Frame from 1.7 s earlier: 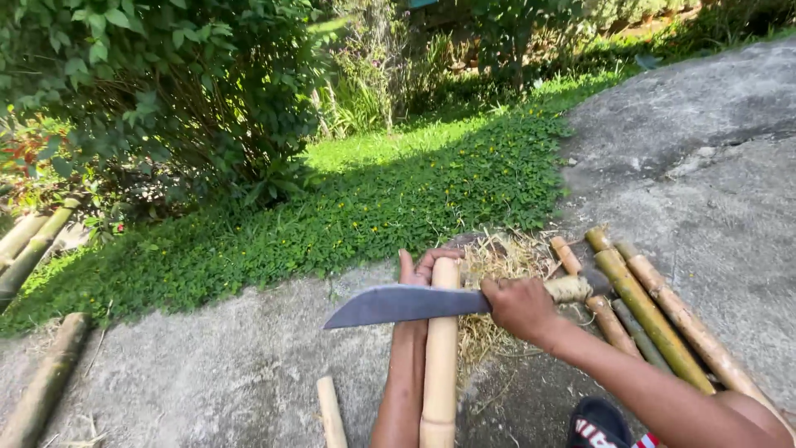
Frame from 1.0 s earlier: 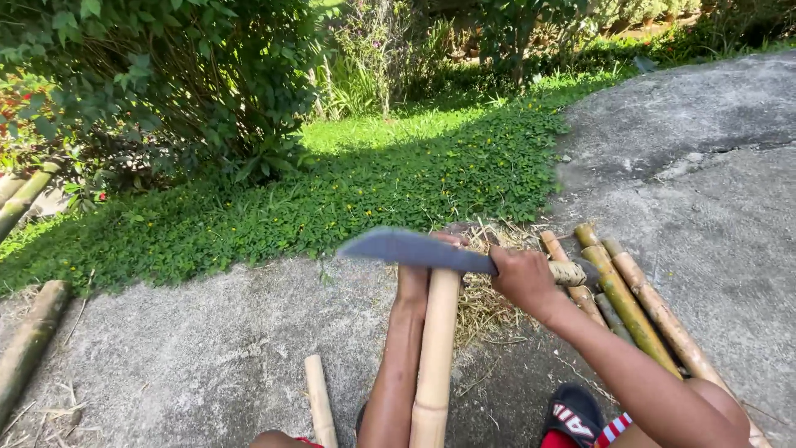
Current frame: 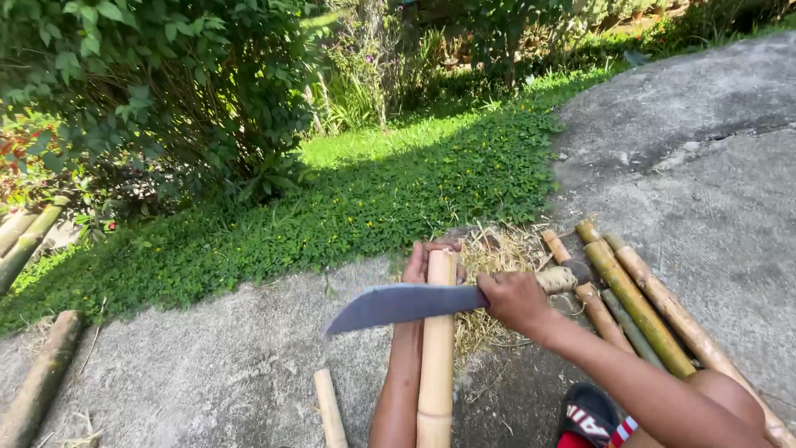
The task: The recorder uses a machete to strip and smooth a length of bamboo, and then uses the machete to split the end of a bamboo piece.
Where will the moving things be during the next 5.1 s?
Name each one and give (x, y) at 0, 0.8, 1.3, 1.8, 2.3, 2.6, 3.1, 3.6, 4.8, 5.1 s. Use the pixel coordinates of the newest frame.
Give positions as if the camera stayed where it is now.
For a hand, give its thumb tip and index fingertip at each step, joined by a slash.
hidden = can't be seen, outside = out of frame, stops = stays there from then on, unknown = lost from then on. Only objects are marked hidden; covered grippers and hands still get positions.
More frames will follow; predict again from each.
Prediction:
machete with wrapped handle: (455, 299) (456, 296) (465, 287) (465, 296) (462, 311) (455, 307) (468, 274) (465, 300) (465, 315) (472, 286)
pale stripped bamboo pole: (438, 350) (441, 355) (442, 356) (442, 360) (439, 359) (436, 360) (442, 364) stops
left hand: (414, 244)/(442, 252) (424, 253)/(441, 253) (433, 257)/(444, 255) (434, 265)/(440, 260) (429, 265)/(437, 262) (423, 260)/(433, 255) (431, 269)/(443, 259) (432, 266)/(441, 262) stops
right hand: (487, 290)/(490, 292) (487, 285)/(494, 290) (499, 280)/(499, 280) (498, 287)/(500, 285) (488, 297)/(494, 302) (488, 288)/(492, 294) (494, 274)/(498, 278) (489, 298)/(496, 300) (499, 300)/(500, 302) (504, 288)/(505, 286)

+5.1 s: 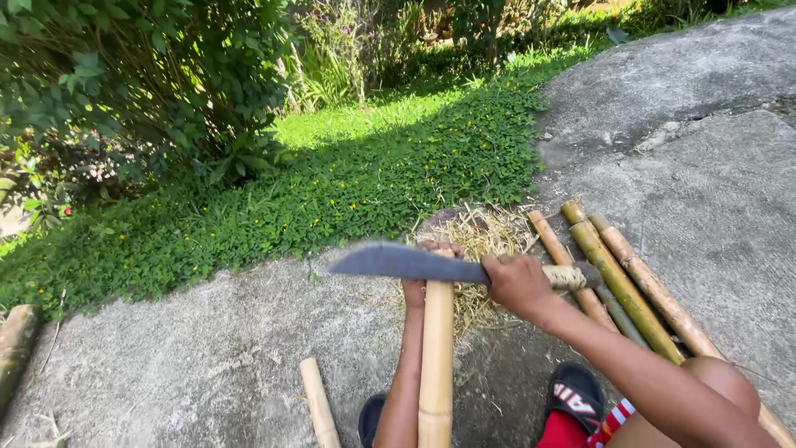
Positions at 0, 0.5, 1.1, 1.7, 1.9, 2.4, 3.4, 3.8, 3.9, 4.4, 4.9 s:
machete with wrapped handle: (461, 270) (458, 298) (465, 311) (459, 299) (462, 300) (456, 318) (470, 296) (522, 296) (514, 304) (481, 318) (476, 335)
pale stripped bamboo pole: (437, 348) (438, 345) (442, 349) (440, 353) (443, 351) (439, 350) (446, 359) (435, 363) (452, 369) (451, 358) (456, 360)
left hand: (426, 249)/(433, 249) (425, 252)/(435, 249) (428, 255)/(438, 251) (426, 258)/(432, 256) (428, 260)/(437, 256) (424, 254)/(433, 250) (451, 268)/(460, 258) (432, 269)/(434, 254) (445, 274)/(449, 266) (443, 249)/(453, 243) (452, 247)/(457, 243)
right hand: (493, 270)/(494, 269) (492, 292)/(492, 291) (494, 292)/(494, 289) (489, 299)/(492, 297) (490, 293)/(493, 288) (487, 312)/(486, 303) (495, 315)/(501, 312) (520, 339)/(535, 346) (520, 344)/(534, 349) (505, 343)/(514, 343) (508, 323)/(508, 323)

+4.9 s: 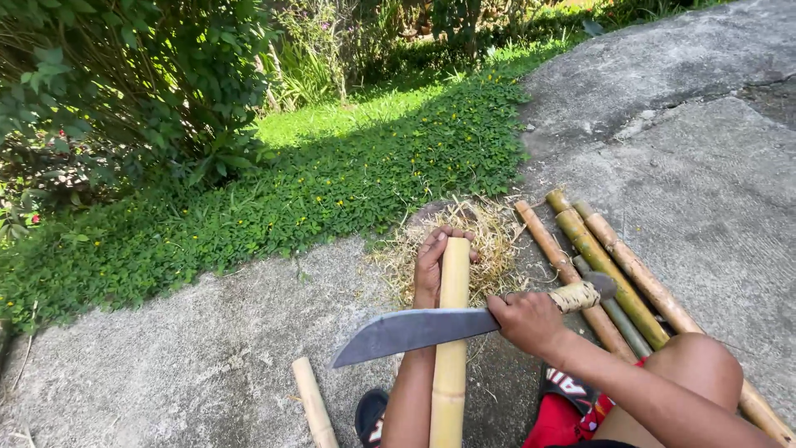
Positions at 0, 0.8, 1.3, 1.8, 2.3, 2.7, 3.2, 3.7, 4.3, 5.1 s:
machete with wrapped handle: (470, 322) (470, 283) (470, 305) (469, 302) (471, 296) (462, 317) (462, 306) (464, 319) (464, 315) (463, 260)
left hand: (444, 236)/(450, 231) (441, 237)/(441, 232) (444, 241)/(448, 235) (441, 239)/(444, 234) (437, 238)/(441, 234) (432, 240)/(436, 233) (432, 239)/(436, 233) (433, 243)/(434, 237) (432, 242)/(434, 236) (426, 244)/(428, 235)
right hand: (501, 309)/(501, 309) (501, 274)/(504, 276) (497, 293)/(501, 294) (498, 290)/(499, 290) (499, 290)/(500, 290) (493, 303)/(494, 301) (495, 301)/(495, 297) (494, 303)/(497, 305) (490, 307)/(489, 302) (489, 259)/(493, 258)

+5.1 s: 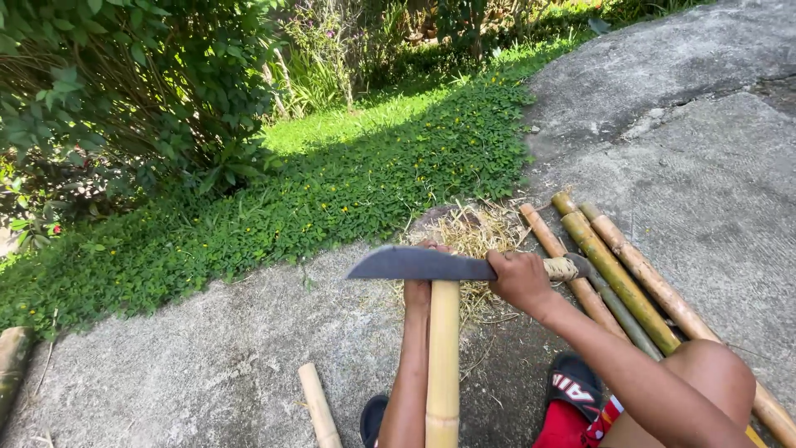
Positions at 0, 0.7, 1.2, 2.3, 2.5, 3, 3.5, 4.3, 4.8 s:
machete with wrapped handle: (466, 269) (468, 294) (467, 273) (473, 319) (479, 318) (471, 319) (473, 318) (481, 257) (469, 316)
left hand: (428, 253)/(431, 244) (427, 257)/(431, 253) (428, 258)/(432, 252) (418, 240)/(421, 240) (433, 248)/(443, 242) (425, 251)/(435, 236) (430, 246)/(440, 240) (425, 248)/(447, 240) (425, 249)/(437, 242)
right hand: (493, 267)/(496, 267) (496, 296)/(498, 293) (493, 282)/(497, 276) (443, 347)/(448, 346) (437, 347)/(440, 347) (496, 325)/(496, 314) (500, 315)/(503, 302) (502, 269)/(508, 268) (496, 314)/(497, 298)

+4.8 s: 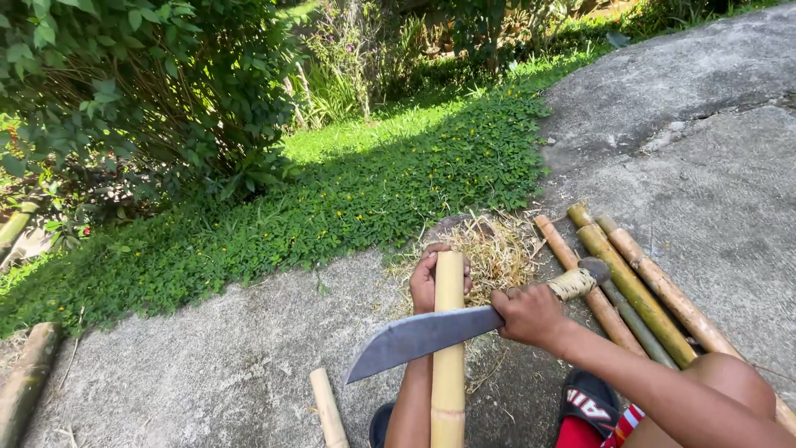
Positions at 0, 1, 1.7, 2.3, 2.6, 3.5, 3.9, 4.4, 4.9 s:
machete with wrapped handle: (476, 321) (479, 347) (476, 345) (477, 350) (482, 304) (548, 294) (495, 326) (485, 325) (496, 267)
left hand: (433, 254)/(445, 247) (434, 258)/(446, 252) (433, 258)/(445, 252) (436, 259)/(449, 251) (430, 255)/(445, 249) (428, 263)/(428, 237) (424, 240)/(440, 223) (440, 244)/(447, 234) (447, 250)/(455, 239)
right hand: (503, 319)/(504, 303) (506, 331)/(510, 328) (502, 336)/(506, 323) (505, 339)/(508, 329) (508, 304)/(510, 292) (537, 290)/(531, 299) (507, 335)/(519, 328) (501, 337)/(507, 314) (507, 276)/(523, 271)

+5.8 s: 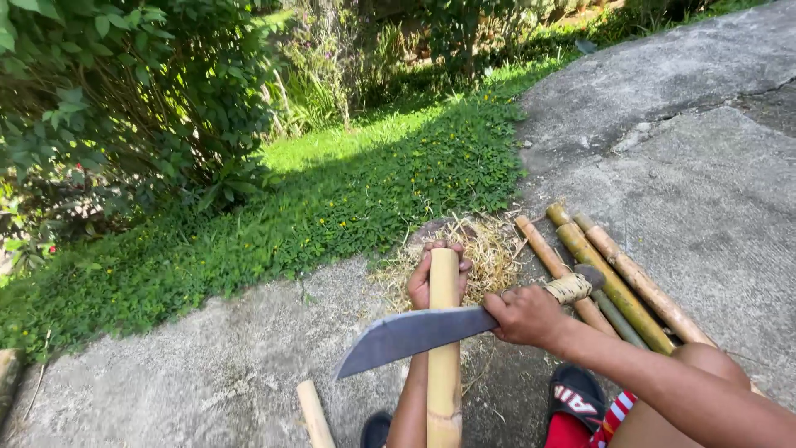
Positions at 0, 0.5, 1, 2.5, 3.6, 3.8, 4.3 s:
machete with wrapped handle: (470, 321) (468, 311) (470, 294) (469, 284) (471, 286) (466, 302) (467, 306)
left hand: (426, 255)/(430, 248) (422, 250)/(428, 245) (424, 256)/(436, 249) (427, 256)/(436, 254) (421, 266)/(440, 259) stops
right hand: (494, 312)/(496, 301) (493, 306)/(493, 292) (492, 293)/(497, 283) (491, 289)/(499, 286) (494, 292)/(497, 286) stops

